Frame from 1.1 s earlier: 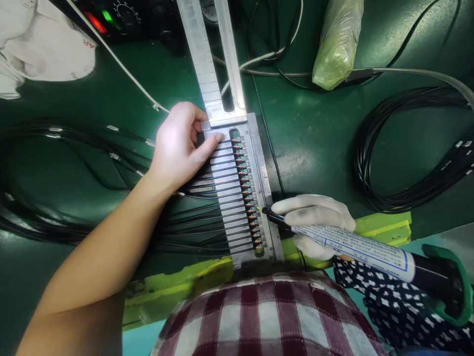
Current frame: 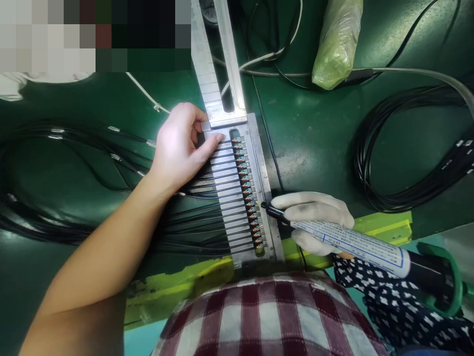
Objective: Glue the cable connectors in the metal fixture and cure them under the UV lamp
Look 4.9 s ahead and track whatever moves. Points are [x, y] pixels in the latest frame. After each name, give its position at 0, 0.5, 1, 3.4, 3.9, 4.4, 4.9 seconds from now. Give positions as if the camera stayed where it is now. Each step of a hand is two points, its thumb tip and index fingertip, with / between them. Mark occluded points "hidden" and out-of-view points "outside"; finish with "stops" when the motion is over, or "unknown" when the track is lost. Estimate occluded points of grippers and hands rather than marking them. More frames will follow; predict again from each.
glue dispensing syringe: [366, 249] [368, 262] [370, 263] [374, 276] [374, 274] [375, 275] [374, 282]
right hand: [289, 227]/[285, 218] [290, 235]/[285, 231] [291, 237]/[286, 233] [292, 245]/[288, 241] [290, 245]/[287, 240] [293, 244]/[290, 242] [295, 249]/[290, 249]

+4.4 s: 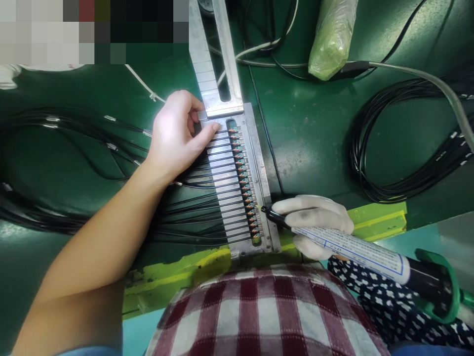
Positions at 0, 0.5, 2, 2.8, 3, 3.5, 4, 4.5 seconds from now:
glue dispensing syringe: [367, 254] [366, 261] [379, 276] [370, 273] [371, 275] [374, 274] [371, 270] [379, 292]
right hand: [289, 229]/[285, 226] [291, 235]/[285, 233] [297, 245]/[292, 243] [293, 242]/[288, 242] [295, 244]/[289, 244] [295, 246]/[291, 244] [294, 242]/[289, 241] [300, 255]/[295, 252]

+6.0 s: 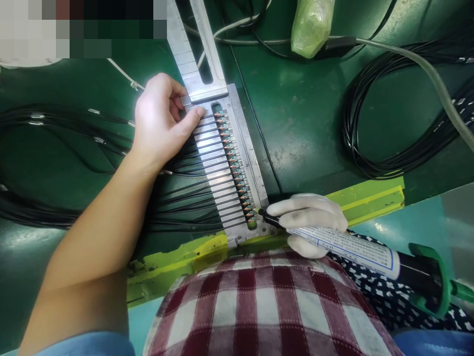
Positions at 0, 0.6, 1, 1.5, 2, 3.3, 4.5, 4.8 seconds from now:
glue dispensing syringe: [360, 251] [371, 265] [362, 263] [364, 264] [364, 264] [365, 269] stops
right hand: [286, 228]/[280, 226] [294, 237]/[287, 234] [287, 237]/[281, 234] [289, 239]/[282, 237] [290, 236]/[283, 237] [292, 241]/[285, 239] stops

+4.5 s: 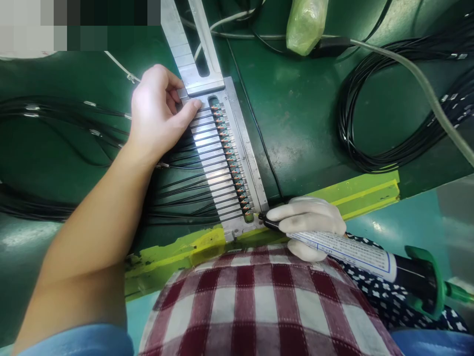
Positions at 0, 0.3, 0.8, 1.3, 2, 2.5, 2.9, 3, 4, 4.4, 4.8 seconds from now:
glue dispensing syringe: [358, 254] [358, 253] [360, 254] [358, 253] [371, 117] [405, 115] [378, 119] [361, 120] outside outside outside
tape-wrapped syringe holder tube: [307, 25] [307, 25] [307, 25] [307, 25] [307, 25] [283, 39] [236, 150] [241, 160] [299, 67] outside outside
hinged metal fixture: [225, 159] [226, 159] [226, 159] [225, 160] [238, 189] [238, 189] [238, 189] [238, 189] [238, 189] [238, 189] [228, 161]
bundle of black cables: [53, 158] [53, 158] [53, 158] [53, 158] [53, 158] [53, 158] [53, 158] [53, 158] [53, 158] [64, 182] [76, 179]
left hand: [200, 109]/[183, 91] [204, 108]/[183, 91] [197, 110]/[183, 91] [195, 109]/[183, 91] [264, 64]/[248, 48] [251, 90]/[281, 3] [191, 195]/[194, 164] [191, 202]/[199, 176] [198, 181]/[207, 148] [180, 151]/[171, 130] [184, 151]/[175, 127]
right hand: [287, 231]/[279, 229] [287, 232]/[281, 227] [289, 233]/[280, 230] [289, 235]/[281, 230] outside outside outside outside [322, 39]/[308, 17] outside outside

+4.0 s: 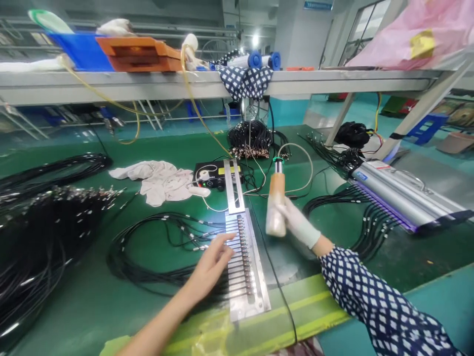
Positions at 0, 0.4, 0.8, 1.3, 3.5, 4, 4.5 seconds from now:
tape-wrapped syringe holder tube: [276, 205] [273, 186] [273, 179] stops
hinged metal fixture: [245, 264] [245, 264] [242, 247] [239, 253] [365, 203] [332, 171] [329, 168]
bundle of black cables: [159, 252] [160, 252] [164, 252] [160, 255] [282, 224] [282, 177] [282, 177]
left hand: [230, 248]/[235, 235] [217, 240]/[215, 229] [218, 241]/[218, 228] [218, 241]/[218, 229] [258, 211]/[260, 208] [252, 197]/[248, 195] [249, 225]/[246, 223]
right hand: [274, 203]/[272, 195] [261, 184]/[261, 178] [220, 163]/[222, 156] [242, 266]/[240, 264] [398, 213]/[391, 211] [341, 178]/[339, 180] unknown

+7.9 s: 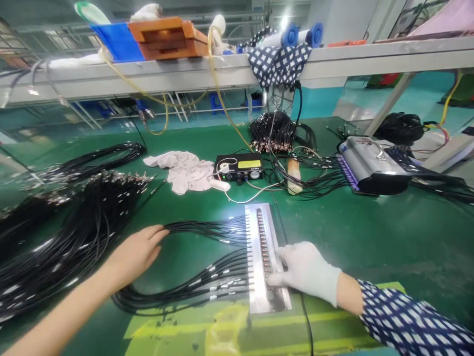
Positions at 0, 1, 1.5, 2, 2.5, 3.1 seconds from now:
bundle of black cables: [174, 265] [166, 246] [174, 264] [160, 275] [171, 271] [164, 280]
left hand: [158, 246]/[167, 233] [210, 226]/[198, 229] [197, 239]/[193, 226] [196, 229]/[180, 239] [191, 227]/[181, 239] [182, 232]/[168, 243]
right hand: [268, 286]/[285, 272] [246, 148]/[251, 147] [246, 183]/[241, 173] [265, 210]/[259, 199] stops

